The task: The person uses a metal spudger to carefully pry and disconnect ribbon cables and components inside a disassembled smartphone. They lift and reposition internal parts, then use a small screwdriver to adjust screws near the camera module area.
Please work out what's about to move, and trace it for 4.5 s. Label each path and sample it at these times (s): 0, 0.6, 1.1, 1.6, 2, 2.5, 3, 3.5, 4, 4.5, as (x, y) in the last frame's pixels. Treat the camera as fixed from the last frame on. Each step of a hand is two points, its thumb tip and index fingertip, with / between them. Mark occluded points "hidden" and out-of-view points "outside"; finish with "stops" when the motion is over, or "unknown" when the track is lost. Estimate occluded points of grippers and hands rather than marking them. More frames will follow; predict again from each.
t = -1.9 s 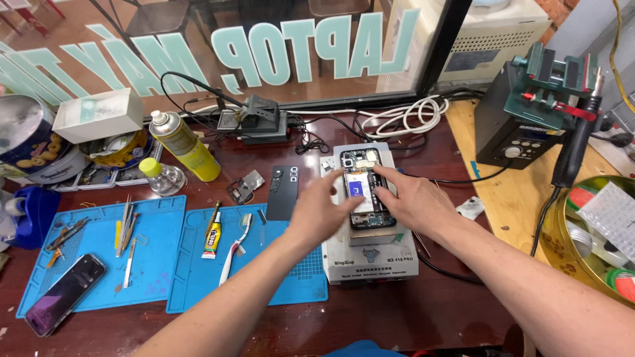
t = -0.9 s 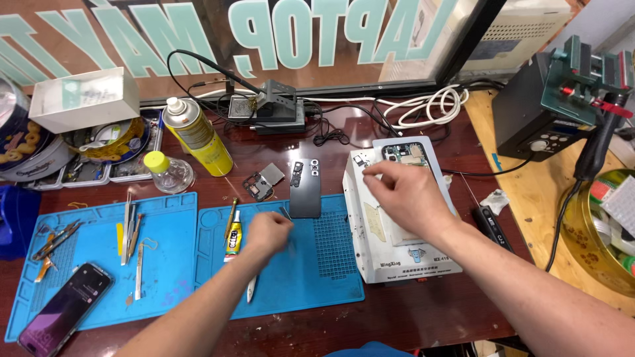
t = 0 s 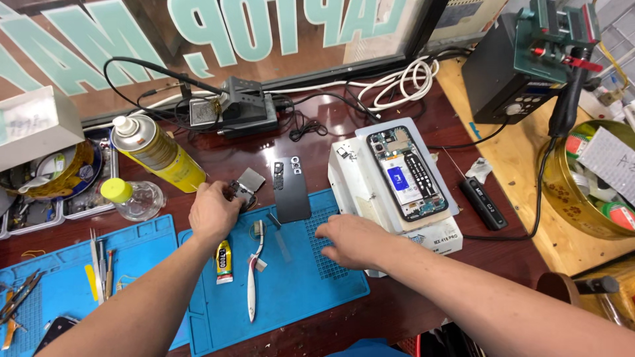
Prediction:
black motherboard cover with grey foil flap: (245, 187) (230, 178) (272, 176) (298, 172) (298, 178) (263, 200) stops
left hand: (243, 201)/(230, 192) (235, 185)/(234, 187) (265, 185)/(272, 184) (280, 188)/(293, 186) (285, 198)/(295, 193) (264, 213)/(256, 202) (231, 189)/(233, 180) (235, 184)/(234, 183) (240, 184)/(236, 184) (247, 179)/(243, 179)
right hand: (325, 253)/(320, 236) (322, 251)/(323, 247) (313, 231)/(310, 226) (321, 185)/(318, 189) (323, 187)/(319, 192) (316, 218)/(318, 202) (318, 218)/(312, 212) (315, 216)/(311, 213) (313, 218)/(310, 215) (307, 203)/(303, 201)

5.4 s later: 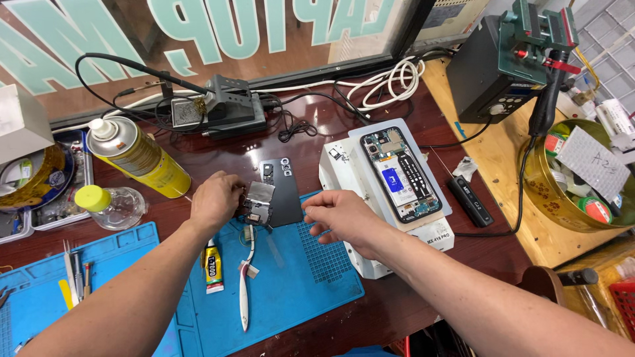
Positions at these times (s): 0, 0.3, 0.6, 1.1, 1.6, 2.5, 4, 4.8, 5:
left hand: (240, 189)/(242, 186) (242, 185)/(237, 186) (281, 161)/(279, 158) (403, 181)/(398, 177) (413, 198)/(407, 190) (412, 200)/(407, 193) (419, 205)/(409, 196) stops
right hand: (308, 210)/(303, 211) (307, 208)/(302, 209) (319, 167)/(316, 161) (419, 183)/(413, 173) (460, 216)/(455, 209) (447, 217)/(446, 221) (459, 236)/(447, 220) stops

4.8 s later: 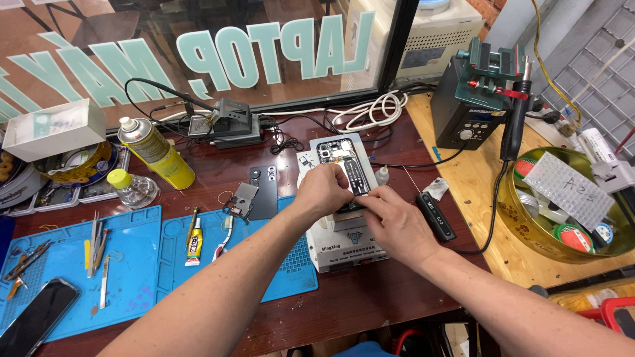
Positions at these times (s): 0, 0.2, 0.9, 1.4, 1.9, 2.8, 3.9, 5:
left hand: (350, 197)/(342, 190) (349, 199)/(342, 192) (351, 201)/(342, 193) (351, 202)/(342, 193) (346, 195)/(340, 189) (348, 216)/(356, 195) (347, 217)/(357, 203) (346, 216)/(353, 204)
right hand: (366, 215)/(359, 201) (367, 219)/(357, 204) (365, 219)/(356, 203) (367, 197)/(373, 198) (373, 194)/(372, 196) (364, 196)/(369, 196) (367, 202)/(373, 197) (408, 219)/(414, 213)

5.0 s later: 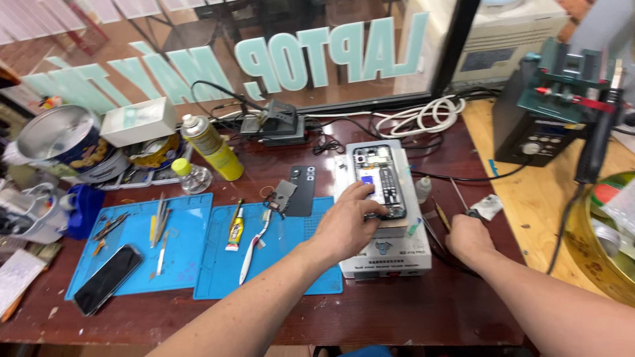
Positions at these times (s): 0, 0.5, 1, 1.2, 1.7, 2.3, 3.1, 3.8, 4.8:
small brass screwdriver: (443, 218) (487, 152) (353, 166) (371, 151) (404, 155) (414, 155) (418, 157) (418, 162) (393, 134)
left hand: (372, 225)/(382, 214) (358, 207)/(359, 193) (329, 183)/(336, 186) (332, 160)/(337, 164) (339, 155)/(343, 153) (341, 155)/(340, 153) (338, 155)/(341, 157) (337, 149)/(332, 150) (348, 157)/(351, 155)
right hand: (448, 236)/(455, 231) (497, 161)/(493, 166) (361, 159)/(358, 158) (376, 143)/(374, 148) (418, 145)/(414, 153) (427, 146)/(423, 153) (432, 150)/(429, 156) (433, 155)/(431, 162) (390, 129)/(414, 101)

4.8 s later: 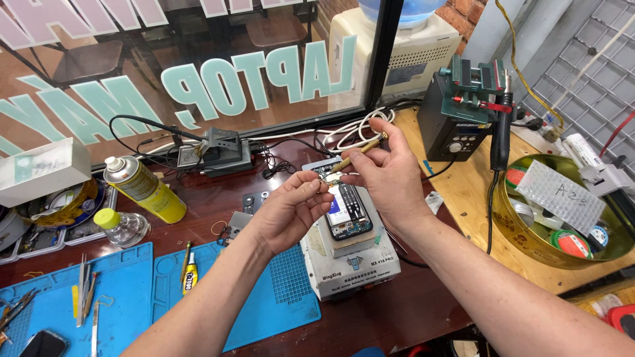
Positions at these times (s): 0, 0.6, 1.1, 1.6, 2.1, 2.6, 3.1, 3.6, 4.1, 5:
small brass screwdriver: (355, 155) (358, 164) (369, 181) (373, 197) (372, 199) (363, 206) (361, 207) (364, 205) (370, 186) (357, 204)
left hand: (313, 181)/(315, 178) (320, 190)/(319, 188) (348, 210)/(349, 196) (347, 243)/(353, 228) (347, 243)/(353, 231) (348, 243)/(352, 231) (347, 243)/(351, 231) (349, 242)/(354, 224) (376, 199)/(364, 189) (352, 245)/(353, 221)
right hand: (353, 151)/(368, 122) (355, 162)/(364, 130) (366, 184)/(366, 148) (370, 202)/(369, 170) (369, 204)/(367, 171) (357, 207)/(351, 174) (359, 187)/(350, 171) (362, 189)/(355, 171) (383, 161)/(356, 170) (358, 213)/(346, 184)

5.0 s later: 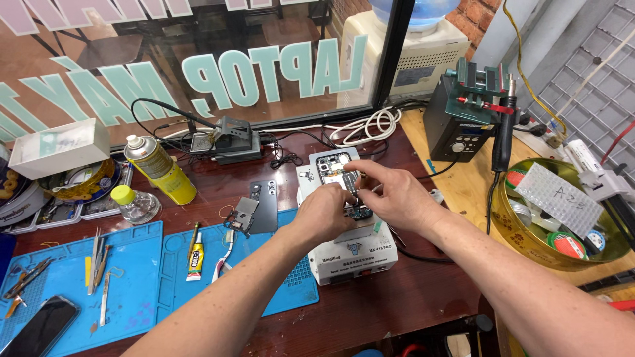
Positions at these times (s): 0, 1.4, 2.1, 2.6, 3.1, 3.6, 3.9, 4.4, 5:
small brass screwdriver: (358, 185) (360, 190) (361, 190) (366, 184) (399, 177) (378, 158) (368, 154) (361, 154) hidden
left hand: (351, 227)/(354, 205) (350, 229)/(353, 216) (341, 222)/(354, 214) (342, 219)/(355, 214) (351, 222)/(353, 210) (354, 207)/(333, 174) (352, 196)/(331, 172) (347, 192)/(330, 171) (347, 189)/(333, 170)
right hand: (359, 194)/(349, 167) (357, 187)/(351, 164) (358, 188)/(351, 166) (364, 191)/(359, 158) (397, 173)/(389, 172) (360, 167)/(363, 169) (348, 165)/(355, 165) (346, 164)/(355, 166) (331, 159)/(353, 152)

